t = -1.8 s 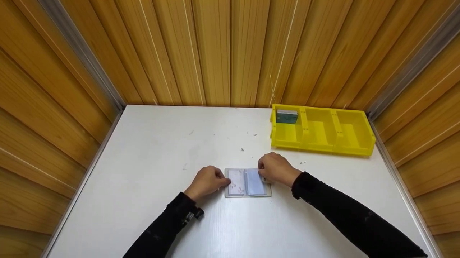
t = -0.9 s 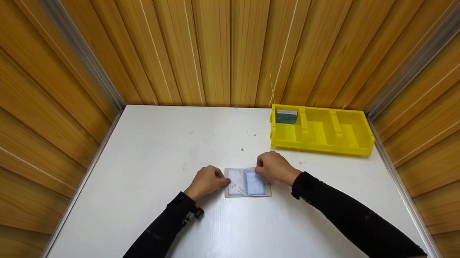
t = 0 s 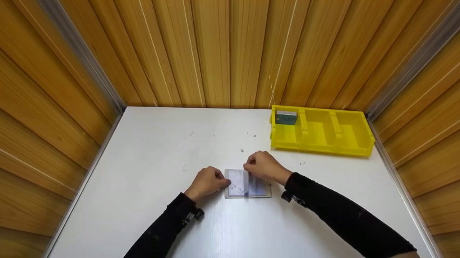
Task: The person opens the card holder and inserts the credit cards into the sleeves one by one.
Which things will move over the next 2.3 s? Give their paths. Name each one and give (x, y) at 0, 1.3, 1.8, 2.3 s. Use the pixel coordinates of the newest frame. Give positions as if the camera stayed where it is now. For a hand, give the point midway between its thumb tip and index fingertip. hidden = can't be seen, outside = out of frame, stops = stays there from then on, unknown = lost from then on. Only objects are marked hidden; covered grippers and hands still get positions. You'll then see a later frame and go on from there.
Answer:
right hand: (250, 171) (238, 176) stops

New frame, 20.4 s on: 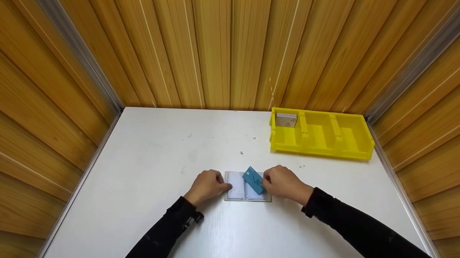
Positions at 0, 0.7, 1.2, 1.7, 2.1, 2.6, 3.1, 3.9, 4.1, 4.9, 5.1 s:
teal credit card: (254, 180) (248, 182) (242, 182) (239, 184) stops
right hand: (269, 186) (263, 190) (258, 191) (254, 193) (253, 194) (250, 195) (249, 195) (256, 181) (261, 177) stops

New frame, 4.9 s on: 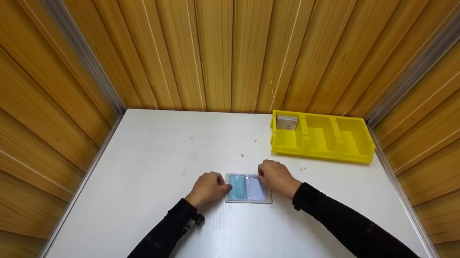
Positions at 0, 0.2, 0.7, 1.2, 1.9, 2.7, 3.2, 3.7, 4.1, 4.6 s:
right hand: (263, 180) (264, 180) (263, 179) (264, 178) (252, 174) (238, 176) (239, 179) (251, 173) (263, 161) (279, 145)

